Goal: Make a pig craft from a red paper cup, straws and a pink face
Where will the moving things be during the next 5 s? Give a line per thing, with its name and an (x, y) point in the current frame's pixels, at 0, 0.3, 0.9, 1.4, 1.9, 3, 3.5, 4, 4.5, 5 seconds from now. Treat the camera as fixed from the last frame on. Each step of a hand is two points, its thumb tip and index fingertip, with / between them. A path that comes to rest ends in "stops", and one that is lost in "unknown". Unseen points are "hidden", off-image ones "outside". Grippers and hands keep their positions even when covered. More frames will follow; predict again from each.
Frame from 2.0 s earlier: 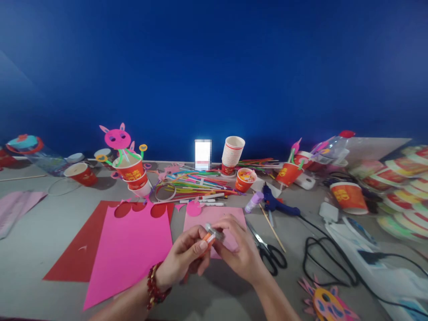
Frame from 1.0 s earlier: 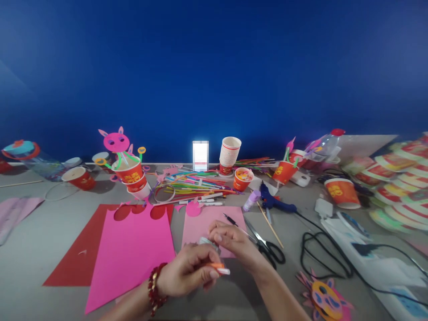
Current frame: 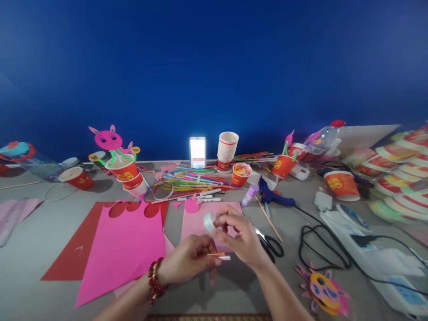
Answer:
bundle of orange and white straws: (213, 259) (215, 261) (214, 256) (190, 240) (191, 245) (191, 245) (191, 252) (194, 239) (197, 234) (197, 234)
roll of clear tape: (209, 222) (208, 225) (212, 220) (220, 226) (211, 229) (214, 227) (213, 231) (213, 234) (215, 241) (215, 244)
left hand: (223, 258)/(214, 262) (225, 257)/(220, 265) (222, 251)/(213, 257) (200, 222)/(201, 227) (201, 225)/(202, 231) (205, 223)/(206, 223) (202, 222)/(204, 218) (202, 232)/(206, 219) (201, 230)/(209, 219) (200, 228)/(208, 219)
right hand: (212, 230)/(215, 232) (210, 233)/(214, 233) (214, 222)/(217, 226) (217, 217)/(229, 230) (218, 219)/(215, 224) (211, 225)/(210, 226) (211, 225)/(212, 229) (211, 223)/(213, 227) (209, 221)/(210, 221) (208, 224)/(210, 230)

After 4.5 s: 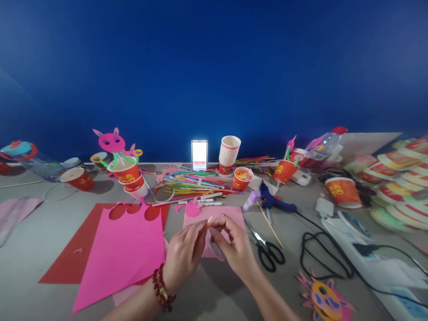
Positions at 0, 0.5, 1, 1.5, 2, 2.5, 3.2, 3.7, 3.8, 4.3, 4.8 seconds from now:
bundle of orange and white straws: (199, 240) (199, 239) (199, 243) (198, 243) (200, 243) (199, 245) (197, 247) (193, 256) (193, 256) (188, 254) (190, 254)
roll of clear tape: (217, 248) (217, 251) (218, 251) hidden hidden hidden hidden (210, 239) (209, 234) (204, 230) (216, 234)
left hand: (202, 235)/(211, 224) (202, 233)/(210, 224) (205, 236)/(213, 232) (206, 235)/(211, 236) (207, 234)/(211, 237) (208, 232)/(211, 238) (207, 230)/(207, 239) (205, 227)/(205, 237) (203, 227)/(204, 236) (196, 222)/(197, 229) (198, 221)/(198, 232)
right hand: (211, 227)/(212, 227) (210, 230)/(212, 235) (213, 231)/(211, 236) (213, 230)/(212, 237) (213, 230)/(214, 231) (212, 229)/(214, 230) (213, 232)/(212, 232) (213, 231)/(214, 228) (214, 232)/(216, 226) (208, 232)/(207, 227) (221, 231)/(216, 234)

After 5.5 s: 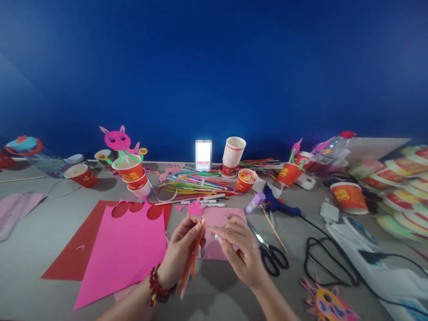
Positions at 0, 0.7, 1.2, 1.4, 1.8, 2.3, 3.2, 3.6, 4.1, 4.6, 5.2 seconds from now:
bundle of orange and white straws: (192, 257) (199, 261) (202, 263) (204, 263) (202, 262) (198, 256) (193, 257) (196, 252) (194, 248) (191, 255) (195, 258)
roll of clear tape: (219, 238) (221, 241) (221, 235) (220, 234) (221, 231) (219, 234) (220, 235) (218, 231) (217, 230) stops
black-handled scissors: (267, 250) (267, 250) (267, 250) (267, 250) (267, 250) (267, 250) (267, 250) (267, 250) (267, 250) (267, 250) (271, 259)
left hand: (202, 223)/(202, 225) (207, 229)/(208, 226) (207, 228)/(208, 227) (207, 228)/(206, 228) (210, 230)/(209, 226) (210, 231)/(209, 231) (213, 237)/(209, 235) (210, 228)/(207, 229) (208, 227)/(206, 228) (204, 222)/(207, 221) (203, 226)/(206, 222)
right hand: (223, 236)/(207, 229) (220, 239)/(207, 230) (221, 236)/(218, 231) (220, 235)/(218, 230) (221, 232)/(217, 230) (217, 234)/(215, 238) (216, 231)/(217, 239) (217, 234)/(214, 222) (215, 236)/(212, 228) (261, 242)/(263, 241) (284, 272)/(284, 273)

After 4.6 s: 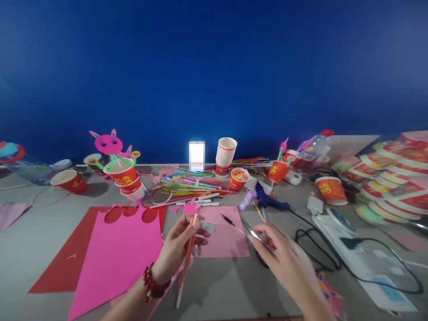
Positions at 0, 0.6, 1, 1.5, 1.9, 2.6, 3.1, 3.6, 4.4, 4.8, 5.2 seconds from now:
bundle of orange and white straws: (188, 254) (192, 257) (197, 261) (204, 265) (205, 265) (201, 264) (197, 267) (195, 267) (197, 264) (197, 273) (200, 276)
roll of clear tape: (208, 226) (209, 227) (208, 223) (211, 225) (213, 228) (213, 228) (213, 238) (207, 235) (207, 229) (210, 234) (212, 234)
black-handled scissors: (257, 240) (264, 253) (275, 251) (212, 270) (212, 266) (236, 256) (241, 257) (235, 259) stops
left hand: (199, 221)/(202, 220) (199, 225)/(202, 221) (196, 224)/(200, 219) (199, 227)/(202, 222) (200, 230)/(202, 228) (199, 231)/(202, 225) (198, 237)/(200, 237) (200, 239)/(201, 242) (198, 239)/(199, 242) (200, 249)/(202, 251) (202, 249)/(203, 252)
right hand: (253, 237)/(255, 236) (276, 264)/(276, 265) (277, 271)/(273, 262) (216, 282)/(216, 291) (211, 272)/(217, 283) (229, 263)/(239, 268) (250, 266)/(246, 264) (219, 245)/(203, 234) (216, 241)/(209, 237) (213, 240)/(216, 233) (214, 236)/(214, 236)

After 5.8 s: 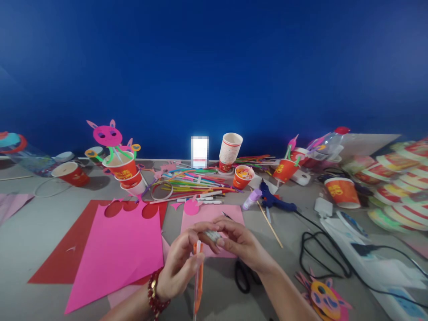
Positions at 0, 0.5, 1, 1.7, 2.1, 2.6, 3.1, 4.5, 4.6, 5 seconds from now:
bundle of orange and white straws: (199, 279) (199, 276) (199, 268) (201, 269) (205, 268) (203, 268) (201, 268) (193, 263) stops
roll of clear tape: (214, 237) (213, 236) (257, 222) (258, 226) stops
left hand: (201, 251)/(201, 255) (200, 247)/(201, 251) (197, 233)/(197, 237) (205, 232)/(211, 244) (207, 233)/(210, 239) (205, 234)/(208, 238) (204, 235)/(204, 241) (198, 226)/(205, 242) (199, 225)/(204, 240) (208, 227)/(206, 239)
right hand: (219, 240)/(210, 234) (217, 238)/(218, 239) (252, 222)/(261, 227) (212, 231)/(208, 230) (211, 229)/(212, 233) (211, 234)/(206, 230) (208, 238)/(205, 234) (209, 231)/(210, 237) stops

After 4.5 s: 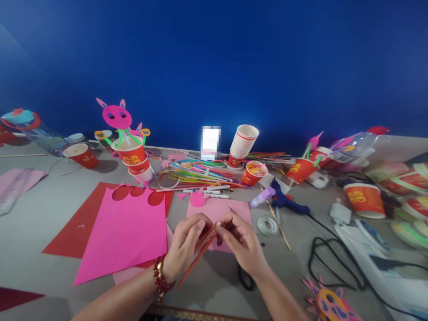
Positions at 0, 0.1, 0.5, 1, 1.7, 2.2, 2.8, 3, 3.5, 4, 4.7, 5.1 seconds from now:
bundle of orange and white straws: (198, 255) (197, 255) (200, 254) (198, 264) (215, 255) (212, 259) (213, 264) (211, 266) (211, 270) (208, 273) (208, 273) (204, 275)
left hand: (206, 219)/(211, 235) (207, 218)/(210, 233) (216, 222)/(213, 233) (214, 220)/(215, 238) (200, 211)/(207, 213) (207, 217)/(213, 218) (211, 220)/(209, 223) (212, 222)/(210, 223) (216, 224)/(212, 229) (214, 221)/(209, 228) stops
right hand: (217, 226)/(217, 231) (217, 225)/(218, 230) (217, 224)/(219, 230) (219, 222)/(216, 225) (204, 235)/(214, 245) (211, 232)/(212, 236) (213, 231)/(214, 228) (214, 230)/(213, 227) (215, 235)/(219, 233) (215, 235)/(215, 234) (215, 232)/(215, 230) (217, 236)/(214, 238)

